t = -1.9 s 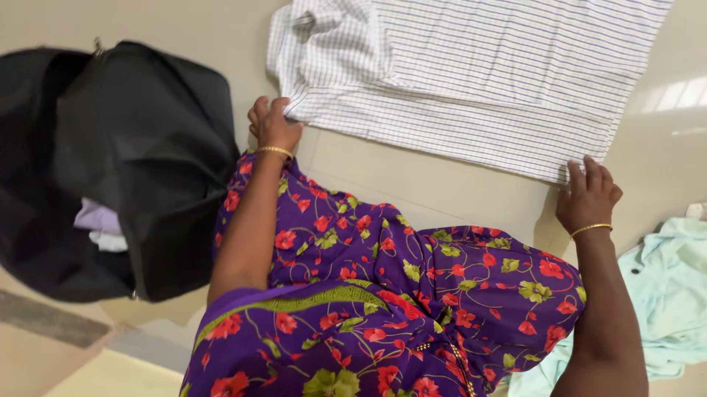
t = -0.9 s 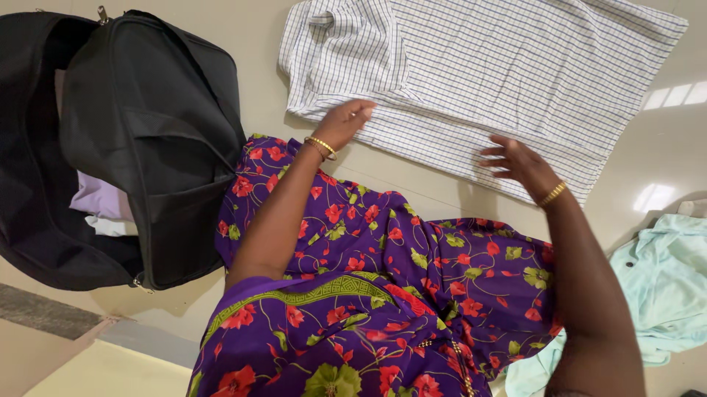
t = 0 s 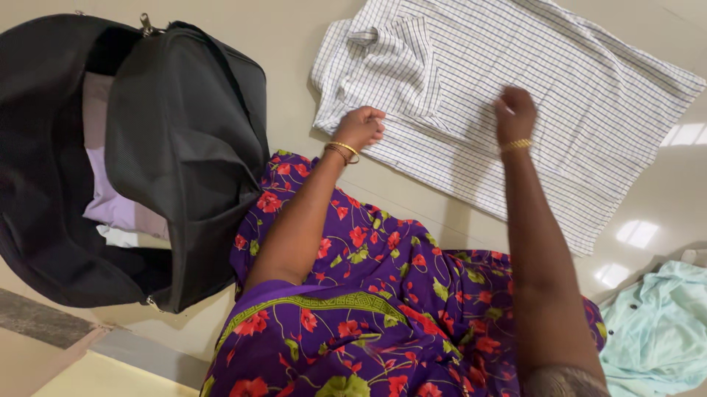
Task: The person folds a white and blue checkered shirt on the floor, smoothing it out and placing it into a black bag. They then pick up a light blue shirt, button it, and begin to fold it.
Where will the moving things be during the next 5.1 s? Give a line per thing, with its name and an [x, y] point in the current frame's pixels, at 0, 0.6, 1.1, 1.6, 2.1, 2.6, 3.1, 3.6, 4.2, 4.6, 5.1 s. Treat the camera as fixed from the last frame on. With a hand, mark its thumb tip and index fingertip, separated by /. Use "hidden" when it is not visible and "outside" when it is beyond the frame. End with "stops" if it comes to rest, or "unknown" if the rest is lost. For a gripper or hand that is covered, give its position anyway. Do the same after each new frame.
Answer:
white and blue checkered shirt: [492, 105] [501, 89] [488, 99] [491, 93] [485, 83] [498, 90] [505, 108] [515, 115] [517, 122] [551, 109] [532, 93]
left hand: [376, 122]/[383, 117] [374, 104]/[383, 110] [345, 70]/[361, 72] [366, 80]/[358, 80] [371, 70]/[361, 49] [406, 103]/[416, 71] [405, 128]/[416, 87] [356, 143]/[364, 140] [383, 143]/[385, 133] [477, 77]/[488, 44] outside
right hand: [496, 105]/[504, 94] [428, 18]/[432, 11] [420, 159]/[401, 160] [430, 106]/[434, 113] [441, 99]/[448, 96] [399, 121]/[416, 91] [562, 155]/[597, 134] [560, 246]/[564, 237] [556, 220]/[565, 217] [488, 103]/[506, 65] [698, 119]/outside

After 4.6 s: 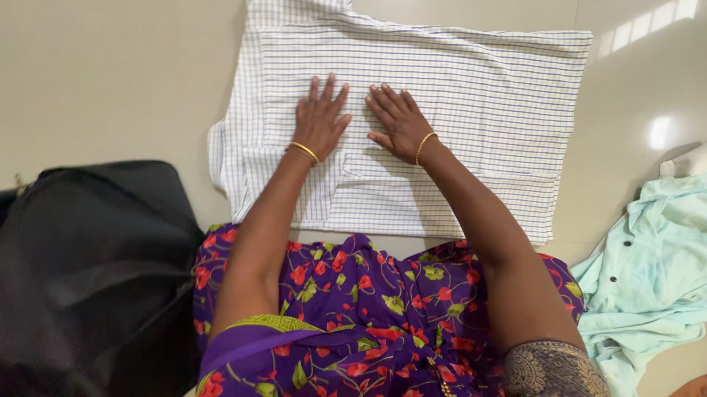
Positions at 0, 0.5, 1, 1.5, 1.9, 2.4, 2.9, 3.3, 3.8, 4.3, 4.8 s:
white and blue checkered shirt: [414, 127] [398, 118] [405, 124] [406, 132] [405, 136] [389, 151] [377, 157] [374, 157] [370, 155] [390, 120] [391, 101]
left hand: [350, 118]/[346, 87] [234, 81]/[211, 49] [285, 161]/[288, 139] [278, 154]/[280, 147] [280, 147]/[284, 126] [246, 197]/[223, 182] [252, 196]/[228, 174] [254, 204]/[236, 181] [252, 182]/[247, 165] [311, 199]/[294, 143] [286, 75]/[279, 58]
right hand: [368, 136]/[369, 98] [565, 74]/[594, 53] [503, 180]/[503, 163] [527, 174]/[530, 164] [521, 166]/[526, 159] [379, 202]/[382, 194] [313, 189]/[327, 185] [321, 194]/[329, 191] [302, 201]/[307, 181] [407, 142]/[425, 111] [494, 55]/[501, 29]

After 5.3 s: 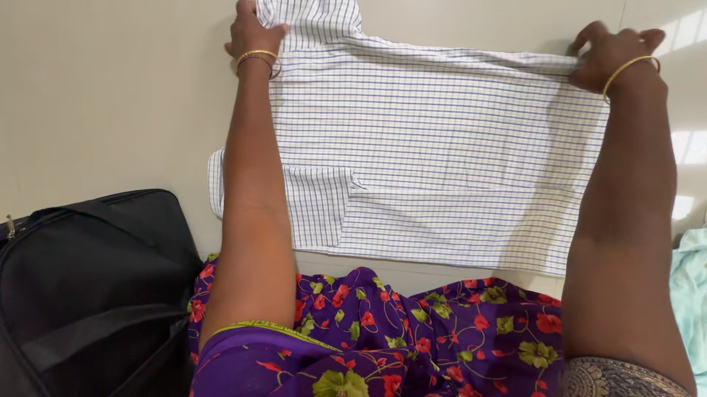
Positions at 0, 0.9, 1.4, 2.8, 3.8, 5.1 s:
white and blue checkered shirt: [425, 149] [416, 200] [416, 204] [394, 193] [382, 205] [388, 208]
left hand: [286, 27]/[256, 5] [268, 222]/[268, 216] [242, 204]/[248, 202] [234, 147]/[225, 144] [255, 174]/[249, 172] [267, 183]/[256, 157]
right hand: [580, 80]/[585, 52] [581, 211]/[571, 212] [605, 223]/[590, 208] [496, 153]/[525, 130] [335, 190]/[338, 191] [334, 190]/[348, 159]

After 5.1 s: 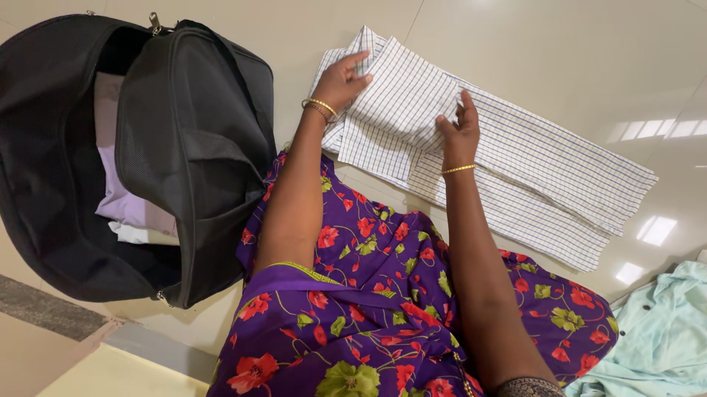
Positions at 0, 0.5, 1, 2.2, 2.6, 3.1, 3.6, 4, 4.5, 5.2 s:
white and blue checkered shirt: [486, 157] [483, 151] [482, 151] [479, 135] [486, 147] [475, 136] [472, 136] [472, 134] [469, 135] [459, 132]
left hand: [371, 85]/[369, 54] [364, 85]/[370, 58] [354, 101]/[354, 73] [403, 96]/[405, 56] [413, 105]/[421, 66] [436, 124]/[437, 83] [434, 122]/[437, 82] [444, 125]/[442, 85] [488, 156]/[491, 113] [527, 182]/[541, 150]
right hand: [437, 119]/[465, 93] [429, 139]/[462, 108] [428, 144]/[442, 126] [507, 152]/[548, 129] [632, 163]/[676, 169] [508, 129]/[542, 95] [647, 183]/[678, 187] [596, 194]/[622, 203] [591, 189]/[604, 192] [579, 192]/[608, 194]

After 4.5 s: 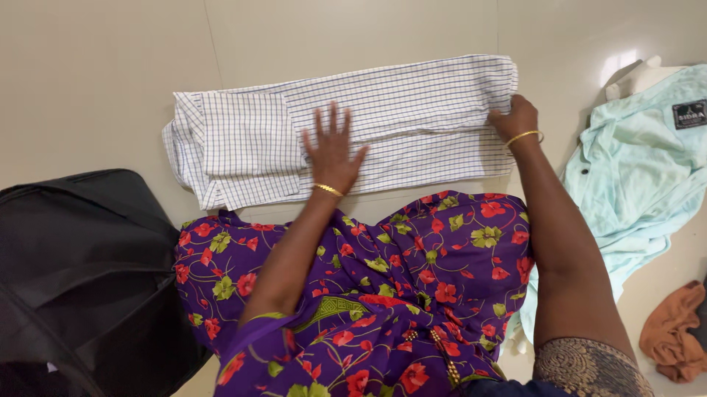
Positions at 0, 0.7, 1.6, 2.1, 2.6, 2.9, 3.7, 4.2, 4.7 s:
white and blue checkered shirt: [353, 130] [348, 131] [292, 140] [286, 141] [284, 143] [286, 135] [286, 135] [291, 140] [292, 143]
left hand: [370, 145]/[348, 108] [424, 144]/[418, 110] [308, 124]/[334, 112] [334, 151]/[314, 108] [310, 159]/[289, 116] [300, 158]/[290, 135] [324, 128]/[307, 97] [323, 129]/[306, 98] [313, 125]/[296, 97]
right hand: [493, 113]/[506, 109] [482, 123]/[509, 110] [347, 145]/[355, 101] [396, 134]/[403, 114] [368, 142]/[375, 123] [370, 118]/[372, 110] [355, 100]/[369, 71] [358, 119]/[378, 89] [385, 123]/[414, 102]

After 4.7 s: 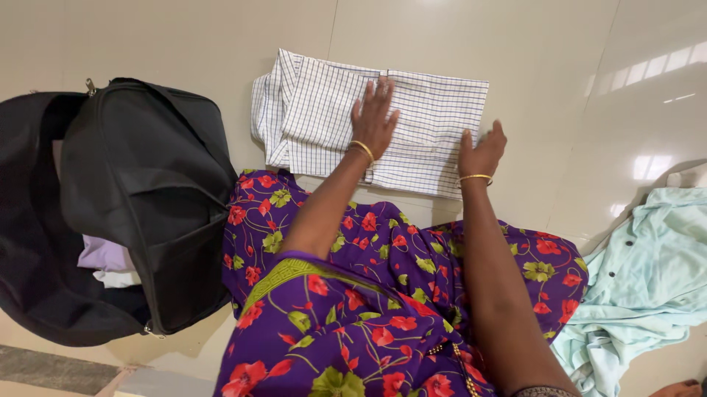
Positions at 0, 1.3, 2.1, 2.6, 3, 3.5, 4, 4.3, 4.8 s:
white and blue checkered shirt: [370, 124] [420, 119] [364, 125] [365, 117] [364, 116] [360, 111] [359, 114] [362, 115] [362, 97]
left hand: [398, 113]/[392, 82] [451, 138]/[449, 104] [337, 104]/[329, 91] [334, 102]/[323, 78] [354, 97]/[338, 65] [348, 97]/[332, 68] [350, 97]/[334, 67] [349, 98]/[332, 66] [338, 106]/[341, 104]
right hand: [465, 132]/[498, 121] [522, 122]/[526, 118] [417, 141]/[424, 128] [413, 138]/[414, 133] [373, 104]/[396, 74] [372, 102]/[397, 73] [375, 104]/[399, 75] [404, 125]/[434, 105] [388, 114]/[396, 98]

